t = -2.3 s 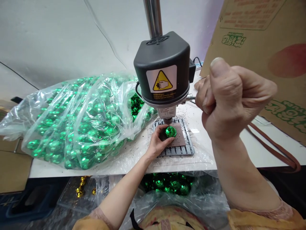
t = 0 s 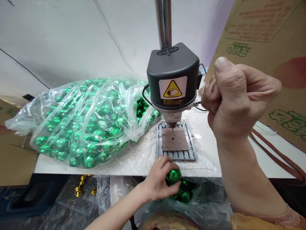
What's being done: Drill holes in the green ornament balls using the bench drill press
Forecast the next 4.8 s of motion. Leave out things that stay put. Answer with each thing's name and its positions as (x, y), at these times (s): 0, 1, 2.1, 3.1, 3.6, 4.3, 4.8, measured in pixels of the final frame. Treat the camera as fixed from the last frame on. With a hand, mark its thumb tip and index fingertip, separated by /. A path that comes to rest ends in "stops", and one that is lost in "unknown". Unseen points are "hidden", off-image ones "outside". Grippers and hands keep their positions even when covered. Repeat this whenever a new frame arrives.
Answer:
green ornament ball: hidden (142, 108) (173, 136) (174, 136) (174, 136) (171, 139) (161, 142)
metal drill press lever: (201, 102) (200, 102) (204, 103) (201, 109) (201, 111) (202, 99) (198, 100)
left hand: (179, 182)/(177, 169) (149, 108)/(146, 103) (176, 140)/(172, 129) (178, 142)/(172, 130) (178, 142)/(173, 131) (176, 143)/(169, 132) (167, 146)/(158, 138)
right hand: (218, 64)/(216, 100) (217, 65)/(213, 101) (222, 64)/(217, 104) (218, 112)/(222, 136) (204, 124)/(221, 142) (208, 42)/(210, 80) (212, 46)/(212, 81)

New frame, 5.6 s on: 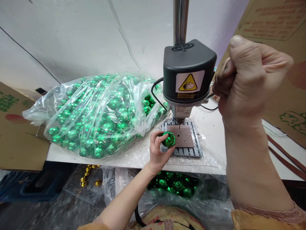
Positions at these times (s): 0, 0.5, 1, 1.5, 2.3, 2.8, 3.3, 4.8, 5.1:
green ornament ball: (168, 139) (169, 142) (174, 146) (182, 153) (193, 170) (206, 184) (207, 187) (204, 185) (203, 182)
left hand: (174, 143)/(168, 135) (176, 146)/(167, 138) (180, 153)/(174, 145) (191, 163)/(177, 161) (204, 183)/(185, 174) (217, 204)/(199, 177) (222, 211)/(203, 181) (219, 208)/(197, 191) (217, 204)/(194, 185)
right hand: (228, 40)/(225, 75) (235, 39)/(227, 74) (236, 36)/(226, 74) (237, 28)/(229, 75) (239, 34)/(231, 77) (244, 35)/(233, 80) (241, 34)/(234, 78) (245, 38)/(236, 79) (246, 35)/(238, 78)

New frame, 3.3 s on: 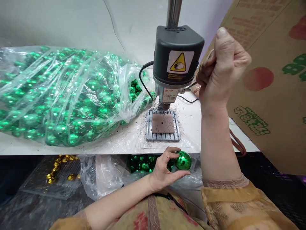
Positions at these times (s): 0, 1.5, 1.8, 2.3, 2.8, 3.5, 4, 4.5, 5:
green ornament ball: (183, 161) (181, 160) (179, 158) (160, 134) (159, 126) (160, 119) (163, 120) stops
left hand: (191, 177)/(180, 157) (190, 175)/(175, 164) (188, 172)/(173, 160) (164, 139)/(157, 129) (163, 130)/(155, 121) (162, 120)/(157, 114) (166, 125)/(162, 116) stops
right hand: (222, 27)/(212, 67) (224, 31)/(214, 67) (225, 29)/(215, 66) (223, 34)/(208, 69) (224, 34)/(209, 71) (222, 30)/(208, 71) (222, 29)/(207, 71) (222, 44)/(207, 84) (219, 58)/(205, 92)

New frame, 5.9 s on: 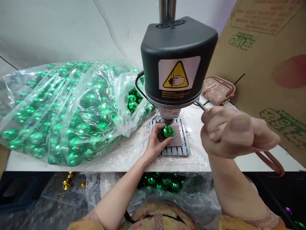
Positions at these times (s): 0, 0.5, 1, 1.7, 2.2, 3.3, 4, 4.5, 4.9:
green ornament ball: (168, 132) (168, 132) (166, 132) (158, 141) (158, 185) (168, 184) hidden hidden hidden
green ornament ball: hidden hidden hidden hidden hidden hidden (132, 97) (153, 128) (155, 128)
metal drill press lever: (203, 107) (200, 110) (205, 93) (204, 97) (204, 95) (205, 98) stops
left hand: (173, 137)/(166, 127) (173, 137)/(166, 127) (171, 137)/(163, 127) (166, 148)/(156, 138) (164, 201)/(169, 192) (170, 198)/(174, 186) (137, 107)/(138, 102) (159, 130)/(151, 122) (155, 125)/(155, 120)
right hand: (234, 121)/(228, 139) (204, 137)/(211, 148) unknown

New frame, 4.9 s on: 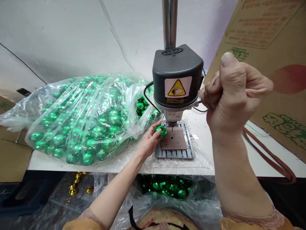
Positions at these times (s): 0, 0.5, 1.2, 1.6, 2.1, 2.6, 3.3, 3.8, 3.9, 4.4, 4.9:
green ornament ball: (161, 132) (161, 131) (168, 133) (170, 134) (173, 135) (173, 136) (173, 135) (170, 137) (172, 150) hidden hidden
metal drill press lever: (200, 102) (201, 102) (206, 103) (206, 104) (206, 104) (202, 109) (200, 110) (201, 103) stops
left hand: (160, 128)/(161, 124) (163, 131)/(160, 124) (170, 135)/(165, 126) (174, 138)/(169, 128) (177, 141)/(172, 128) (177, 141)/(172, 129) (177, 141)/(172, 130) (175, 143)/(168, 132) (179, 158)/(172, 146) (148, 112)/(149, 109) (152, 110)/(150, 108)
right hand: (226, 57)/(214, 93) (225, 56)/(215, 94) (233, 52)/(212, 92) (229, 54)/(211, 92) (225, 64)/(215, 101) (222, 101)/(213, 127) (205, 123)/(219, 141) (219, 74)/(214, 107) (219, 71)/(214, 105) (221, 73)/(214, 107) (221, 74)/(211, 106)

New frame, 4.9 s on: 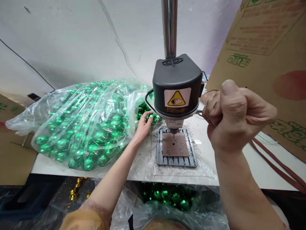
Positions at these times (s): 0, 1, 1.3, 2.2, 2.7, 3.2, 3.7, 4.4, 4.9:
green ornament ball: (148, 118) (171, 137) (174, 139) (175, 141) (175, 141) (175, 141) (171, 150) hidden hidden
left hand: (153, 116)/(152, 113) (174, 142)/(169, 130) (177, 146)/(172, 133) (179, 147)/(173, 136) (179, 147)/(173, 136) (179, 146)/(173, 136) (178, 157)/(172, 146) (149, 111)/(148, 110) (152, 116)/(152, 114)
right hand: (221, 85)/(212, 116) (225, 86)/(215, 119) (227, 87)/(216, 119) (223, 107)/(215, 135) (213, 125)/(227, 145) (207, 134)/(215, 151) (217, 79)/(214, 110) (221, 81)/(213, 113) (222, 83)/(214, 114)

